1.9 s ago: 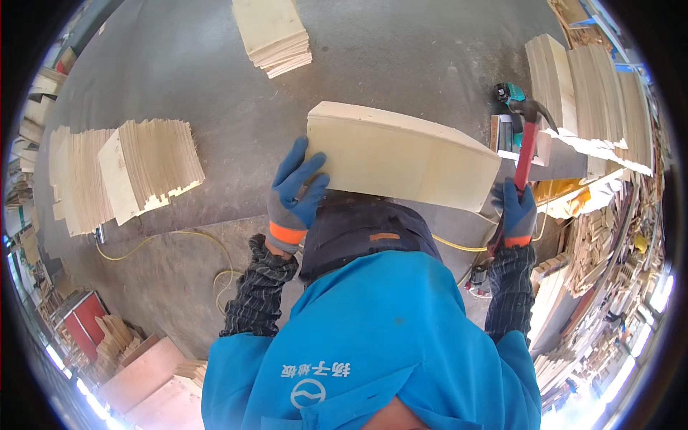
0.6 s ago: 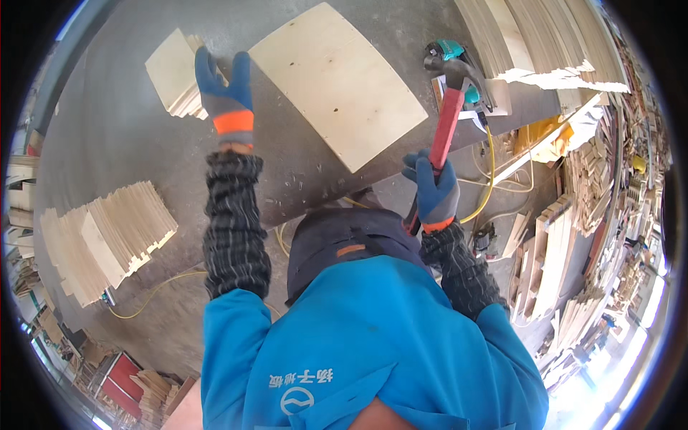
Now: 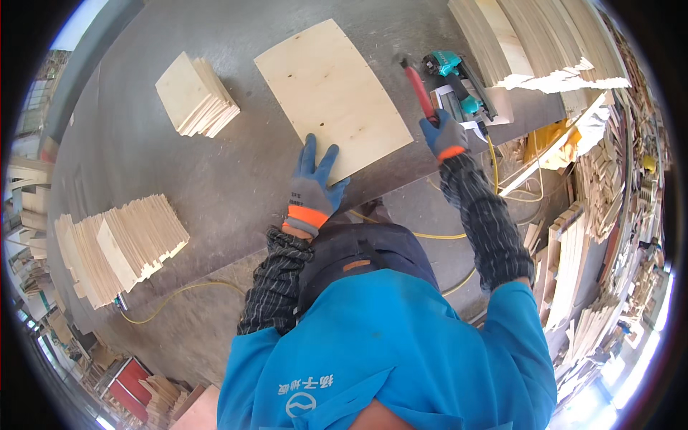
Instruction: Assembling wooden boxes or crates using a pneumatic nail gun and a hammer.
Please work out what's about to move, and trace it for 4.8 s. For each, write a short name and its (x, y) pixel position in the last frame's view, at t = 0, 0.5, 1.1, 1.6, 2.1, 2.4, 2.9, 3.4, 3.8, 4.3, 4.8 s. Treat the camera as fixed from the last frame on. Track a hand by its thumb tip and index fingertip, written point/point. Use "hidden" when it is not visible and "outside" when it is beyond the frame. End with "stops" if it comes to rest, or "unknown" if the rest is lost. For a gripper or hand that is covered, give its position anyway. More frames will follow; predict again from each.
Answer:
plywood box: (333, 99) (333, 101) (329, 76) (331, 85) (329, 86) (327, 85) (328, 85) stops
red-handled claw hammer: (420, 95) (398, 82) stops
teal pneumatic nail gun: (456, 82) (451, 72) (456, 65) (448, 145) (381, 162) (376, 163) (379, 161) (398, 155) (417, 148) (421, 144) (435, 140)
left hand: (345, 177)/(334, 146) (339, 181)/(328, 151) (333, 153)/(322, 127) (332, 155)/(328, 128) stops
right hand: (425, 120)/(434, 117) (449, 84)/(465, 68) (461, 86)/(467, 68) (450, 184)/(448, 187) (379, 189)/(386, 188) (374, 190)/(381, 188) (378, 187)/(381, 185) (396, 178)/(396, 174) (416, 169)/(414, 165) (422, 164)/(420, 162) (433, 157)/(427, 149)

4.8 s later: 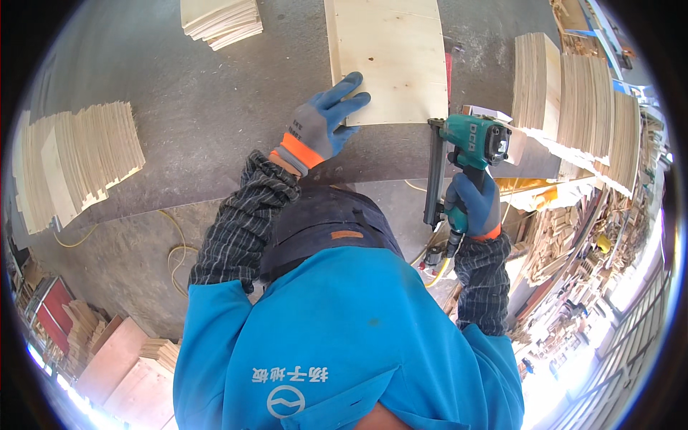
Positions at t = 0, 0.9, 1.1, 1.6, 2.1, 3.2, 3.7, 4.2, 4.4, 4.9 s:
plywood box: (388, 56) (392, 43) (394, 42) (386, 37) (384, 104) (283, 313) (245, 367) (234, 423) (231, 429) outside
teal pneumatic nail gun: (467, 161) (500, 99) (487, 89) (483, 97) (483, 97) hidden hidden hidden hidden hidden
left hand: (354, 126)/(367, 97) (351, 122)/(363, 95) (351, 122)/(362, 95) (351, 97)/(322, 72) (342, 156)/(317, 125) outside outside outside outside outside
right hand: (460, 177)/(451, 162) (495, 116)/(504, 114) (486, 103)/(499, 100) (427, 89)/(425, 85) (403, 130)/(395, 125) (244, 331)/(238, 317) (240, 379)/(234, 371) (232, 412)/(227, 407) (226, 424)/(221, 420) outside

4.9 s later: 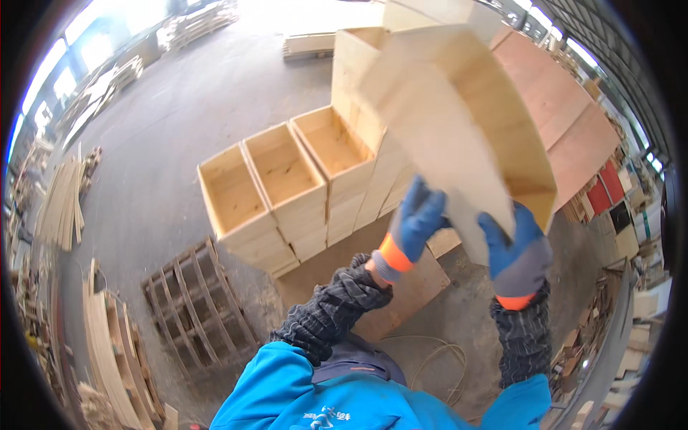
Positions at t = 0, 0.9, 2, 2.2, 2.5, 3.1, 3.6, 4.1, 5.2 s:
plywood box: (462, 134) (394, 18) (398, 39) (399, 39) (396, 39) (398, 42) (398, 42) (398, 42) hidden
left hand: (447, 203)/(444, 174) (357, 27)/(364, 29) (375, 44)/(377, 56) (376, 44)/(377, 56) (372, 50)/(372, 55) (301, 171)/(283, 155) (356, 422)/(362, 426) outside outside
right hand: (494, 220)/(511, 204) (404, 18)/(405, 15) (403, 34)/(405, 29) (404, 34)/(407, 29) (406, 32)/(411, 23) (406, 157)/(401, 132) (386, 311)/(372, 298) (354, 324)/(340, 312) outside

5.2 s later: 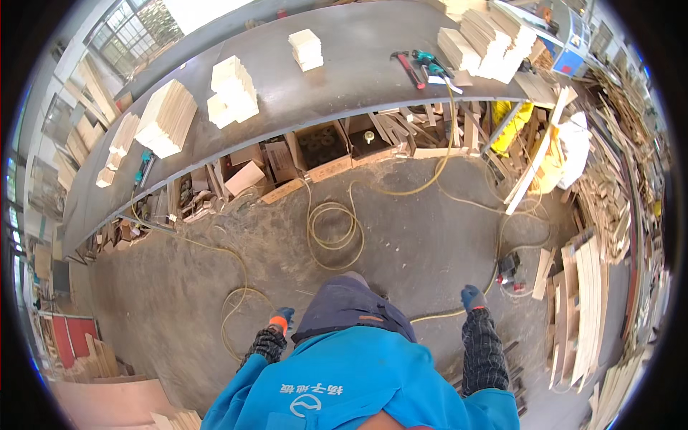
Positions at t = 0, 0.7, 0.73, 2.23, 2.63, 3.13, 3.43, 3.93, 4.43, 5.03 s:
short plywood panel: (226, 75) (226, 75) (226, 75) (223, 83) (222, 82) (245, 45) (283, 61) (316, 97) (321, 103) (332, 97)
long plywood panel: (460, 46) (460, 46) (460, 46) (461, 41) (427, 29) (382, 13) (356, 18) (324, 31) (319, 46) (329, 36)
left hand: (295, 308)/(295, 312) (325, 190)/(326, 193) (327, 180)/(328, 182) (219, 91)/(202, 105) (219, 94)/(208, 106) (233, 65)/(235, 58) (269, 79)/(266, 74) (327, 108)/(317, 107) (329, 111)/(311, 107) (327, 101)/(321, 102)
right hand: (464, 292)/(467, 288) (458, 291)/(460, 294) (459, 279)/(463, 280) (483, 51)/(485, 56) (456, 34)/(456, 39) (419, 16)/(417, 23) (391, 25)/(394, 28) (347, 34)/(346, 30) (337, 58)/(335, 49) (348, 38)/(350, 37)

